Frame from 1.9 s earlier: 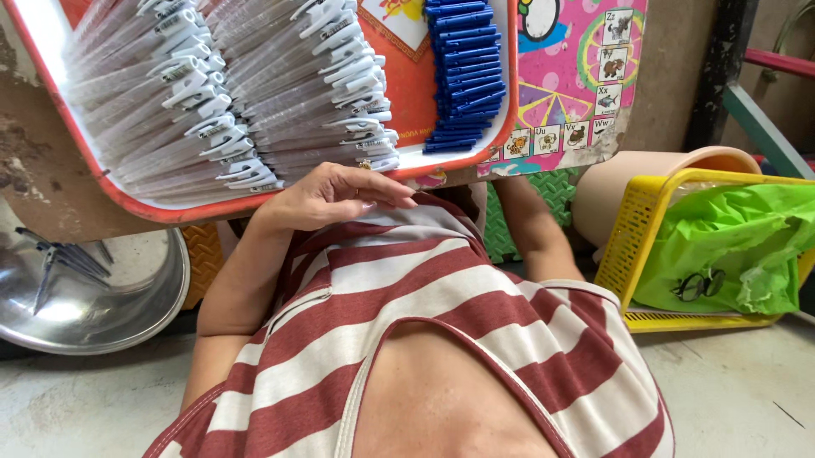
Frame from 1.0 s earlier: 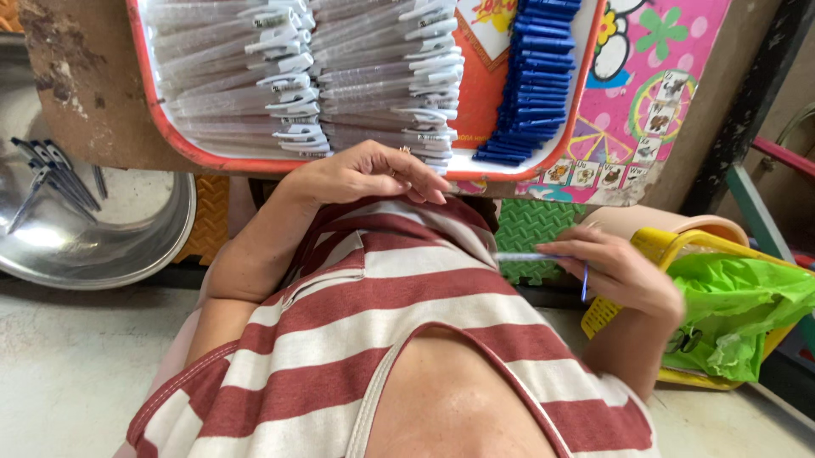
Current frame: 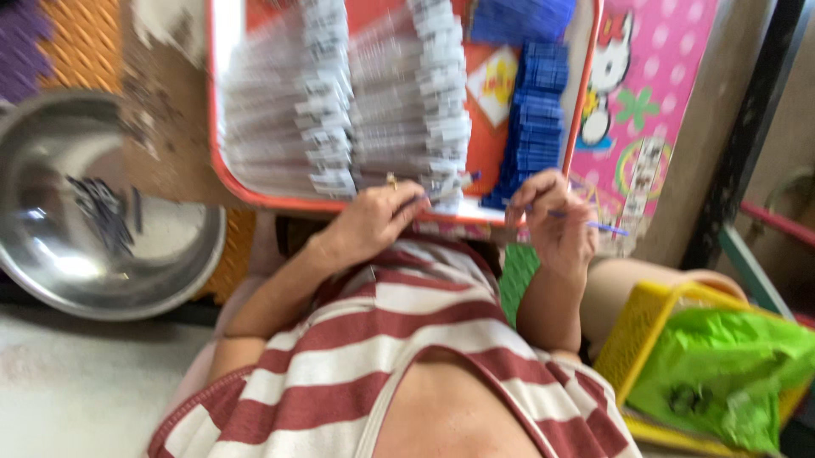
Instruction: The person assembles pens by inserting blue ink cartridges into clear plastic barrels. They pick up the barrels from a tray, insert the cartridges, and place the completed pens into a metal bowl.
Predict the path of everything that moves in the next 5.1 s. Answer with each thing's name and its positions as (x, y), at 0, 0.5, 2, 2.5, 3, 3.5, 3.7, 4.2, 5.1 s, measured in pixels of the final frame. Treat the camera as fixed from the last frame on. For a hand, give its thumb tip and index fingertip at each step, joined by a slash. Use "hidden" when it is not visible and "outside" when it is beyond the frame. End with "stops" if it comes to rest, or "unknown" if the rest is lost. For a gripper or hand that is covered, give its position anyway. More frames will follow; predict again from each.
thin blue ink cartridge: (588, 224) (570, 187) (561, 211) (561, 193) (592, 128) (608, 163) (586, 168) (585, 134) (489, 197)
clear pen barrel with white clip: (427, 195) (427, 140) (471, 197) (458, 178) (463, 205) (403, 187) (412, 188) (417, 187) (395, 145)
blue pen plunger: hidden (440, 88) (492, 151) (484, 140) (534, 141) (587, 115) (551, 128) hidden hidden
left hand: (423, 205)/(429, 198) (411, 167)/(430, 138) (463, 225)/(471, 173) (444, 208)/(465, 179) (444, 221)/(480, 208) (401, 200)/(424, 168) (407, 201)/(429, 172) (411, 203)/(431, 172) (401, 153)/(421, 132)
right hand: (584, 209)/(532, 222) (523, 200)/(541, 190) (478, 195)/(510, 201) (576, 184)/(510, 138) (589, 87)/(541, 105) (591, 120)/(588, 114) (574, 133)/(573, 122) (574, 101)/(568, 89) (453, 186)/(449, 173)

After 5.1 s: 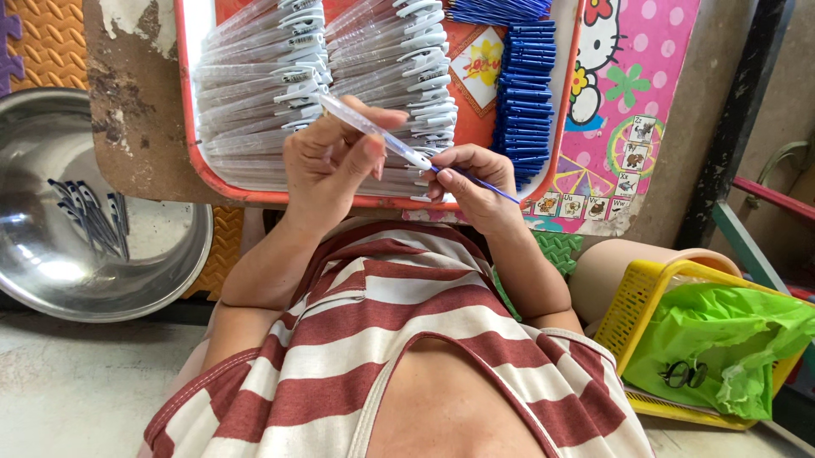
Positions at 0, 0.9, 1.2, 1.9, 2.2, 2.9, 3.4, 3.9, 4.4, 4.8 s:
thin blue ink cartridge: (478, 182) (521, 178) (507, 175) (575, 3) (543, 46) (474, 175) (552, 188) (624, 196) (614, 178) (597, 174)
clear pen barrel with white clip: (373, 131) (351, 125) (373, 154) hidden hidden (364, 151) outside hidden hidden hidden
thin blue ink cartridge: (401, 148) (437, 147) (442, 154) outside hidden hidden hidden hidden hidden hidden
left hand: (378, 139)/(400, 117) (375, 129)/(382, 110) (396, 145)/(392, 148) outside unknown
right hand: (440, 173)/(435, 159) (481, 157)/(478, 155) (470, 158)/(464, 145) outside (508, 8)/(501, 1) (421, 160)/(412, 139) (514, 152)/(510, 137) (660, 176)/(612, 170) (612, 159)/(604, 154) (592, 159)/(591, 156)

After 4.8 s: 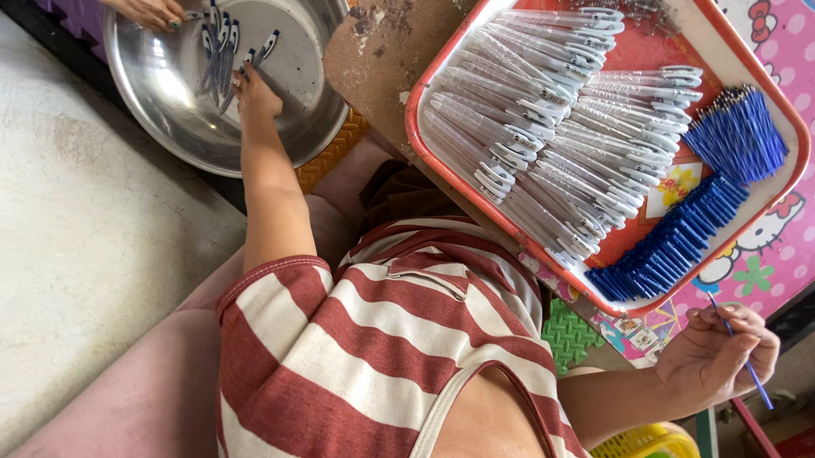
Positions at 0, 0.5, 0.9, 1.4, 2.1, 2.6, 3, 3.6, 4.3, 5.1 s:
thin blue ink cartridge: (741, 350) (738, 364) (736, 370) (731, 366) (749, 373) (713, 297) (713, 297) (779, 372) (710, 341) (698, 339)
clear pen barrel with white clip: hidden hidden hidden outside (410, 52) (434, 50) (462, 53) (600, 230) (600, 261) (610, 276)
clear pen barrel with white clip: hidden hidden hidden outside (452, 46) stops
blue pen plunger: hidden hidden hidden hidden (437, 27) (462, 22) (488, 18) (660, 184) (657, 228) (642, 254)
orange tray of pen parts: (609, 137) (609, 137) (609, 137) (609, 137) (609, 137) (630, 147) (640, 150) (656, 157) stops
left hand: (269, 103)/(241, 62) (282, 112)/(259, 80) (296, 110)/(275, 86) (348, 2)/outside (416, 54)/(406, 56) (444, 49)/(440, 30) (455, 63)/(470, 16) (590, 216)/(635, 199) (607, 242)/(654, 242) (599, 293)/(640, 246)
right hand: (749, 337)/(742, 331) (743, 344)/(726, 334) (736, 350)/(729, 338) (735, 347)/(720, 333) (777, 358)/(743, 327) (724, 264)/(734, 258) (726, 267)/(741, 259) outside/(774, 368) (650, 300)/(667, 307) (637, 290)/(655, 308)

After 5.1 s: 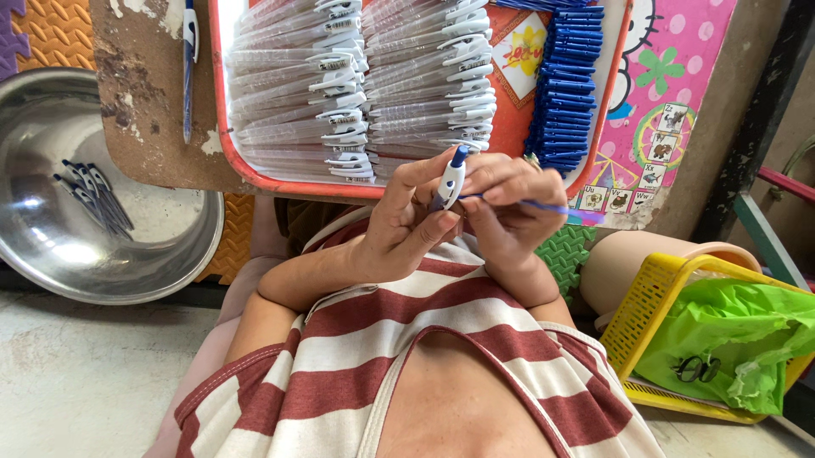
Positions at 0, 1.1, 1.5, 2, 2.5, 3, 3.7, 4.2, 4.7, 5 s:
thin blue ink cartridge: (541, 206) (605, 132) (706, 170) (639, 114) (596, 164) (521, 172) (514, 162) (612, 75) (538, 78) (491, 121)
clear pen barrel with white clip: (446, 193) (465, 207) (441, 194) (441, 184) (454, 190) (397, 119) (389, 1) (280, 1) (164, 64) (178, 74)
blue pen plunger: (460, 155) (566, 142) (667, 119) (581, 75) hidden hidden hidden hidden hidden hidden
thin blue ink cartridge: hidden (505, 176) (502, 139) (496, 128) (524, 136) (474, 165) (471, 133) outside hidden hidden
left hand: (450, 214)/(449, 150) (456, 204)/(491, 193) (434, 197)/(462, 180) (435, 190)/(460, 169) (449, 197)/(475, 170) (432, 173)/(457, 124) (416, 37)/(442, 33) (285, 14)/(300, 3) (202, 76)/(219, 62) (229, 90)/(246, 74)
right hand: (461, 197)/(494, 200) (619, 109)/(575, 117) (716, 112)/(694, 100) (619, 74)/(610, 68) (551, 120)/(554, 121) (478, 169)/(475, 161) (477, 152)/(473, 142) (588, 12)/(585, 9) (498, 63)/(495, 71) (458, 128)/(467, 121)

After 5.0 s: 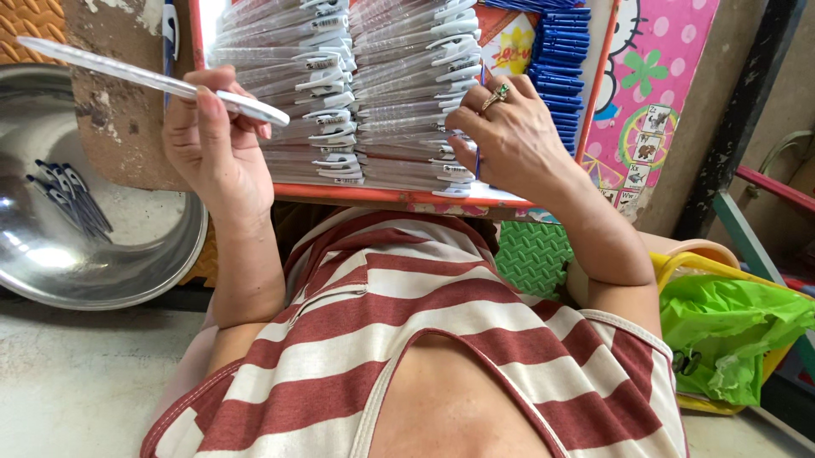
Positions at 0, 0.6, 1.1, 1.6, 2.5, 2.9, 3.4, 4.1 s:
thin blue ink cartridge: (480, 127) (489, 110) (449, 47) outside (486, 53) (637, 94) (605, 148) (603, 168)
clear pen barrel with white clip: (155, 81) (138, 81) (168, 87) (209, 86) hidden hidden hidden hidden
clear pen barrel with white clip: (169, 45) (169, 45) (169, 45) (169, 45) (160, 61) (177, 62) (164, 46) (408, 129)
clear pen barrel with white clip: (414, 132) (412, 108) hidden hidden (407, 23) hidden hidden hidden
blue pen plunger: (168, 2) (168, 2) (168, 2) (168, 2) outside (178, 8) outside (429, 66)
left hand: (210, 98)/(228, 80) (192, 94)/(212, 77) (197, 100)/(192, 60) (244, 87)/(235, 74) (159, 80)/(144, 40) (188, 58)/(179, 59) (181, 52)/(179, 36) (397, 132)/(422, 94)
right hand: (447, 134)/(456, 127) (462, 100)/(456, 104) unknown

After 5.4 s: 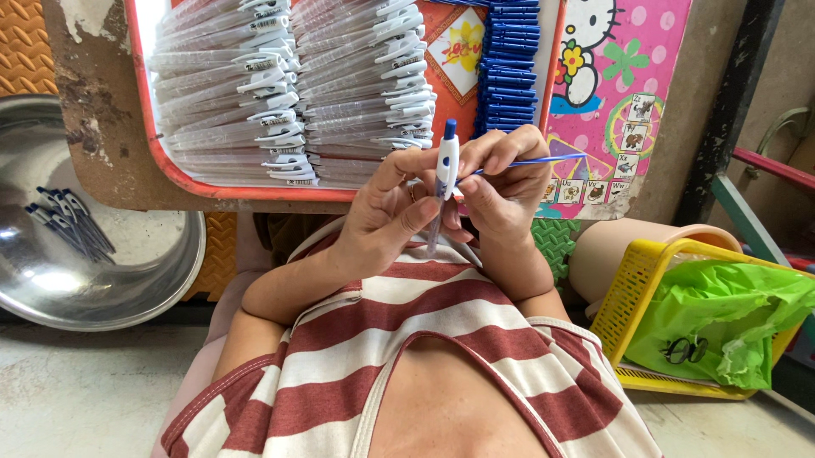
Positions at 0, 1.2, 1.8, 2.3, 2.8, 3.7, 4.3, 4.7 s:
thin blue ink cartridge: (528, 162) (532, 126) (596, 116) (576, 121) (496, 153) (497, 159) (480, 155) (468, 164)
clear pen barrel with white clip: (442, 188) (445, 187) (380, 180) (387, 183) (402, 149) (308, 81) (310, 55) (309, 55)
blue pen plunger: (450, 129) (504, 136) (561, 58) hidden hidden hidden hidden hidden
thin blue ink cartridge: hidden hidden hidden hidden (418, 147) (447, 134) (423, 118) (363, 88)
left hand: (432, 206)/(447, 150) (429, 195)/(456, 172) (373, 185)/(389, 155) (382, 190)/(398, 152) (295, 148)/(410, 119) (286, 73)/(299, 43) (278, 34)/(292, 17) (275, 31)/(289, 18)
right hand: (456, 184)/(498, 172) (527, 108)/(485, 125) (580, 72)/(575, 60) (545, 89)/(547, 77) (468, 141)/(458, 131) (467, 138)/(459, 130) (441, 141)/(430, 132) (430, 143)/(408, 97)

